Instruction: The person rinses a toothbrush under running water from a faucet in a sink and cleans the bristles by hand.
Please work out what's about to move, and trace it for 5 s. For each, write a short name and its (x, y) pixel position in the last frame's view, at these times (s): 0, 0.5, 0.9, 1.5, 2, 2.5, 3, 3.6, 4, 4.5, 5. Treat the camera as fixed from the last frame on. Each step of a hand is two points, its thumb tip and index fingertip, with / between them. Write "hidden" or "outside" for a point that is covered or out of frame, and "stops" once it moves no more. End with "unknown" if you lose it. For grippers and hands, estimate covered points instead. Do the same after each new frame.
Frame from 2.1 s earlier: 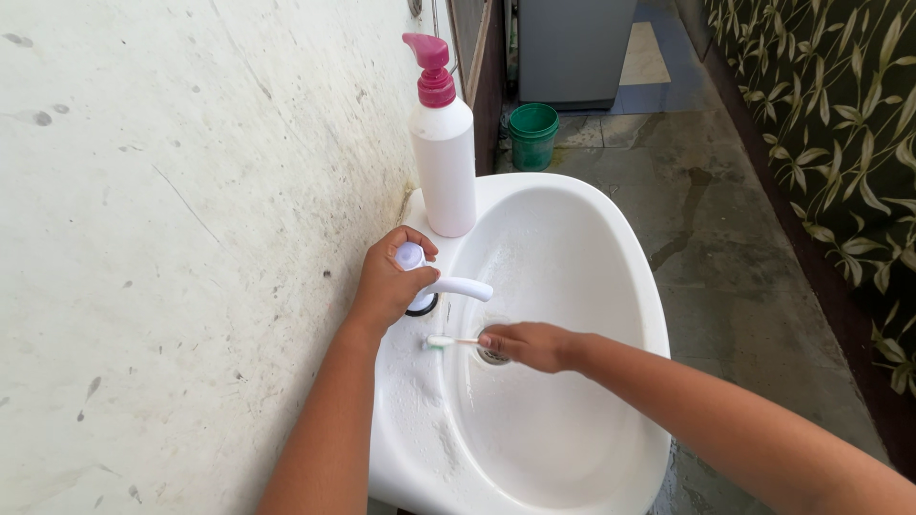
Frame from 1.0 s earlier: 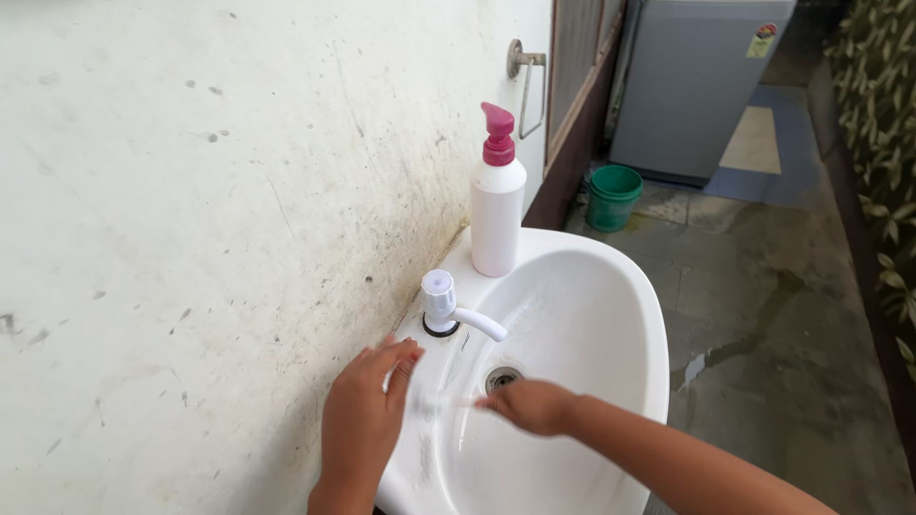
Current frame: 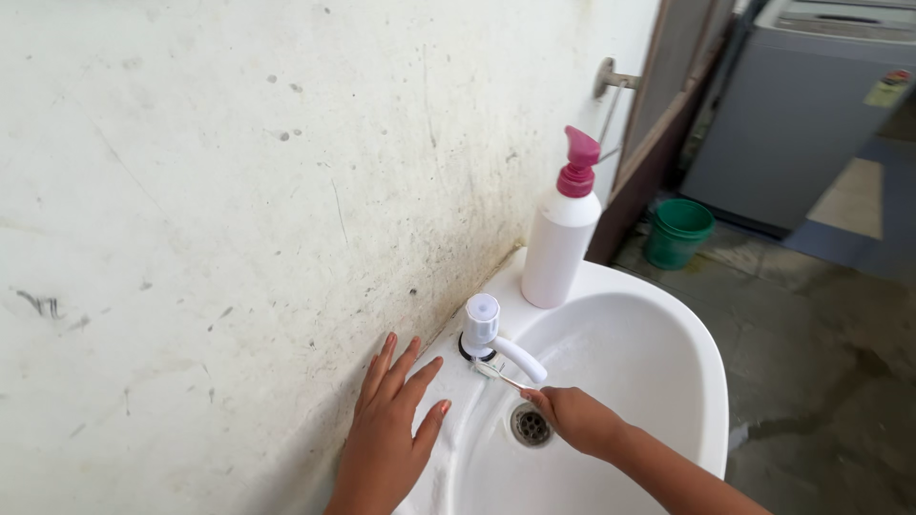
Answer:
toothbrush with green and white bristles: (504, 378) (475, 446) (466, 465) (473, 501) (483, 489) (489, 481) (498, 483) (497, 512) (453, 493) (463, 482) outside
left hand: (444, 406)/(438, 361) (448, 459)/(407, 421) outside/(379, 514) outside outside outside outside outside outside outside outside
right hand: (525, 397)/(543, 428) (512, 454)/(539, 458) (513, 472)/(506, 462) (521, 484)/(509, 472) (509, 478)/(533, 470) (515, 453)/(535, 443) (518, 455)/(523, 450) (516, 492)/(521, 480) (481, 466)/(507, 453) (491, 456)/(517, 442) (520, 494)/(524, 484)

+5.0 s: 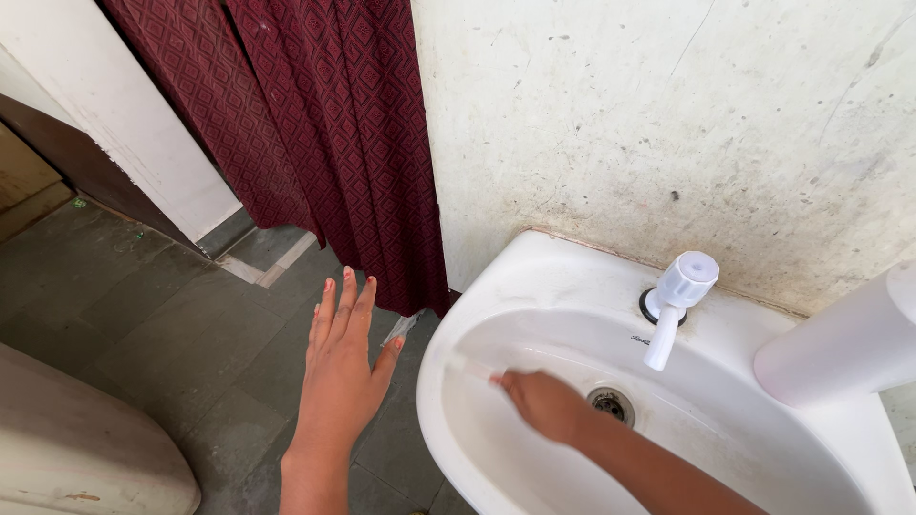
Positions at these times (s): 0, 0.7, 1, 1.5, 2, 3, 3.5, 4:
toothbrush with green and white bristles: (477, 372) (480, 348) (464, 397) (479, 371) (477, 381) (464, 361) (475, 347) (538, 341)
left hand: (397, 337)/(367, 277) (394, 336)/(361, 278) (390, 338)/(358, 276) (390, 332)/(356, 277) (398, 330)/(365, 270) (431, 318)/(401, 258) (435, 309)/(411, 247) (630, 262)/(637, 196)
right hand: (496, 378)/(509, 395) (502, 362)/(517, 395) (491, 402)/(504, 424) (505, 375)/(519, 398) (500, 384)/(512, 404) (501, 379)/(529, 418) (504, 365)/(528, 388) (553, 374)/(567, 377)

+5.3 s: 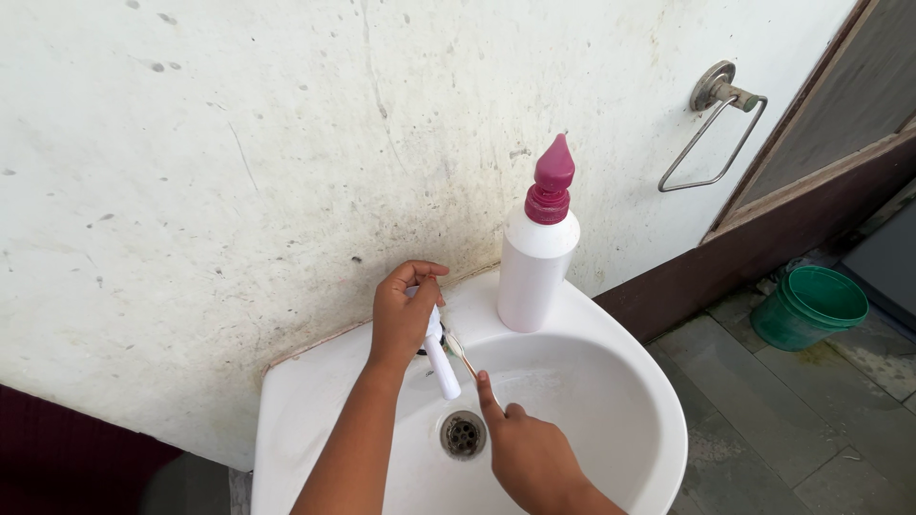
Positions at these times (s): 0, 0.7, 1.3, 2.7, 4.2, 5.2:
toothbrush with green and white bristles: (464, 359) (426, 395) (393, 386) (331, 394) (379, 347) (378, 345)
left hand: (432, 281)/(446, 274) (435, 278)/(449, 281) (437, 279)/(442, 286) (409, 354)/(439, 282) (403, 356)/(429, 294) (404, 354)/(436, 288)
right hand: (511, 437)/(490, 371) (473, 459)/(444, 413) (440, 463)/(409, 398) (349, 467)/(340, 412) (385, 429)/(387, 360) (383, 430)/(384, 364)

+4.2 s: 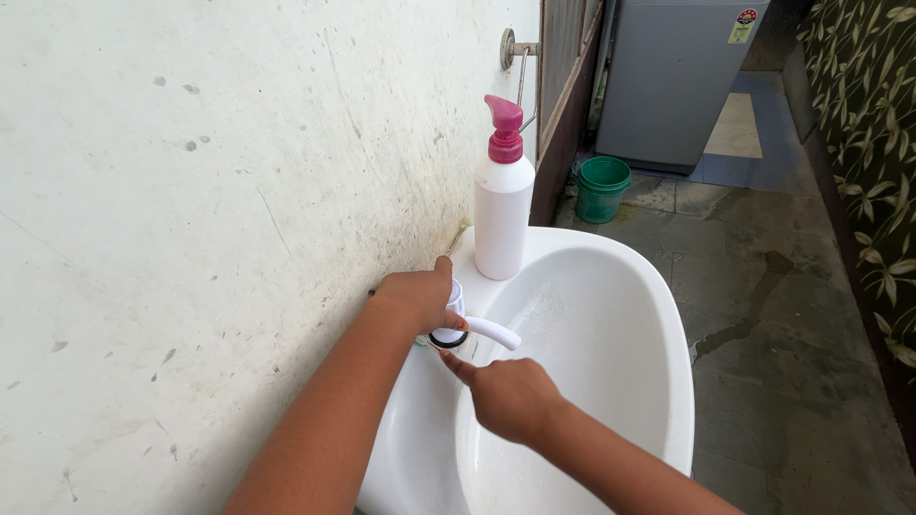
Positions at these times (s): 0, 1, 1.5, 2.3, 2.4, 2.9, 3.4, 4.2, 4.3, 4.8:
toothbrush with green and white bristles: (432, 348) (429, 347) (424, 360) (396, 455) (414, 395) (404, 399) (407, 399) (421, 464) (432, 441) (427, 421)
right hand: (492, 397)/(444, 354) (490, 400)/(444, 359) (491, 408)/(442, 370) (491, 488)/(420, 452) (496, 446)/(435, 411) (478, 447)/(419, 409) (480, 449)/(424, 412) (502, 505)/(442, 469) (513, 475)/(454, 442) (509, 477)/(447, 432)

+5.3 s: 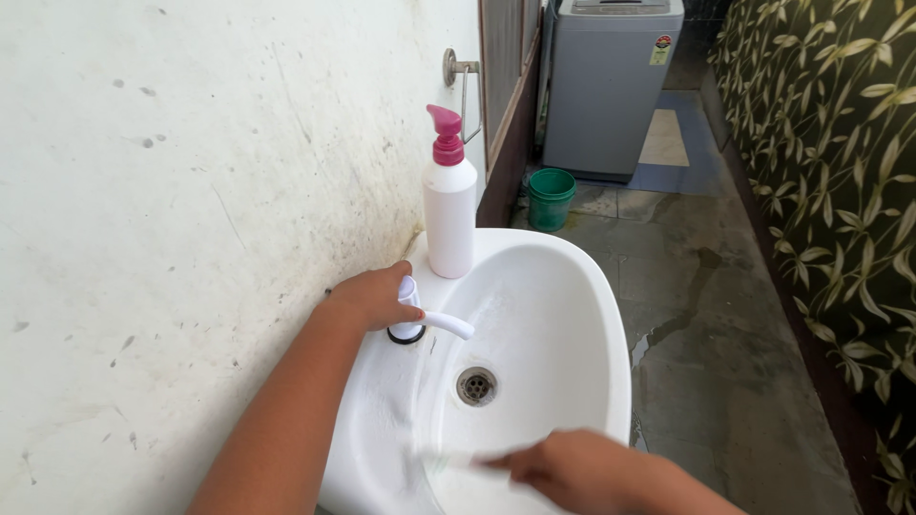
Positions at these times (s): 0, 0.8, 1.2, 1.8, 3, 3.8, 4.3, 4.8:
toothbrush with green and white bristles: (455, 461) (598, 334) (596, 317) (604, 303) (532, 254) (485, 262) (512, 238) (553, 246)
left hand: (419, 321)/(404, 284) (419, 295)/(408, 285) (418, 283)/(420, 278) (419, 284)/(420, 277) (418, 250)/(425, 243) stops
right hand: (526, 482)/(479, 463) (643, 345)/(617, 344) (637, 335)/(631, 336) (647, 308)/(639, 309) (545, 307)/(542, 270) (511, 308)/(493, 276) (538, 279)/(523, 250) (558, 292)/(560, 260)

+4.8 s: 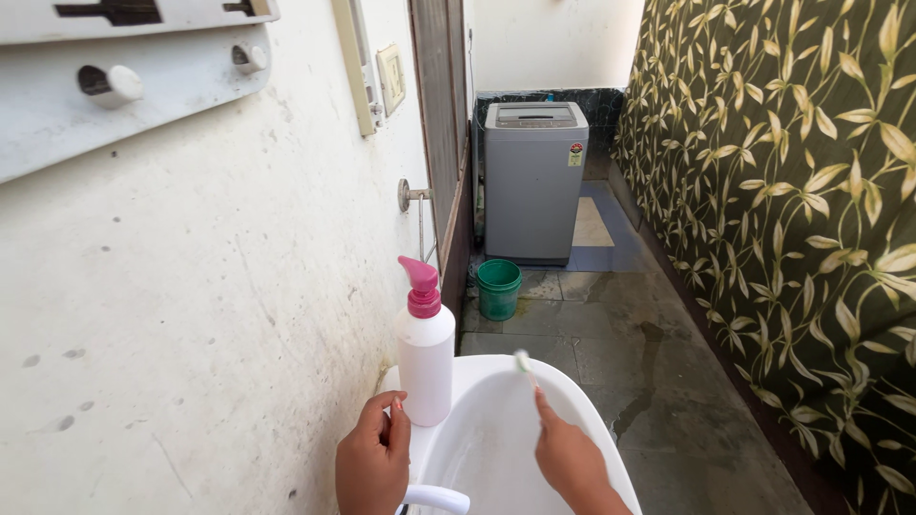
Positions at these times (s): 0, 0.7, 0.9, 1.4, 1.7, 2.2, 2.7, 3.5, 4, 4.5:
toothbrush with green and white bristles: (530, 373) (501, 380) (517, 388) (519, 384) (536, 389) (560, 395) (558, 386) (547, 387) (558, 392) (545, 383)
left hand: (400, 407)/(403, 400) (398, 408)/(403, 402) (396, 410)/(401, 404) (395, 406)/(403, 402) (400, 403)/(406, 403) (393, 409)/(395, 413) (386, 406)/(388, 409) stops
right hand: (545, 425)/(539, 387) (519, 435)/(511, 399) (539, 438)/(528, 400) (543, 432)/(530, 395) (550, 440)/(541, 396) (573, 458)/(567, 409) (577, 445)/(567, 394) (563, 450)/(558, 400) (571, 442)/(569, 401) (559, 435)/(552, 388)

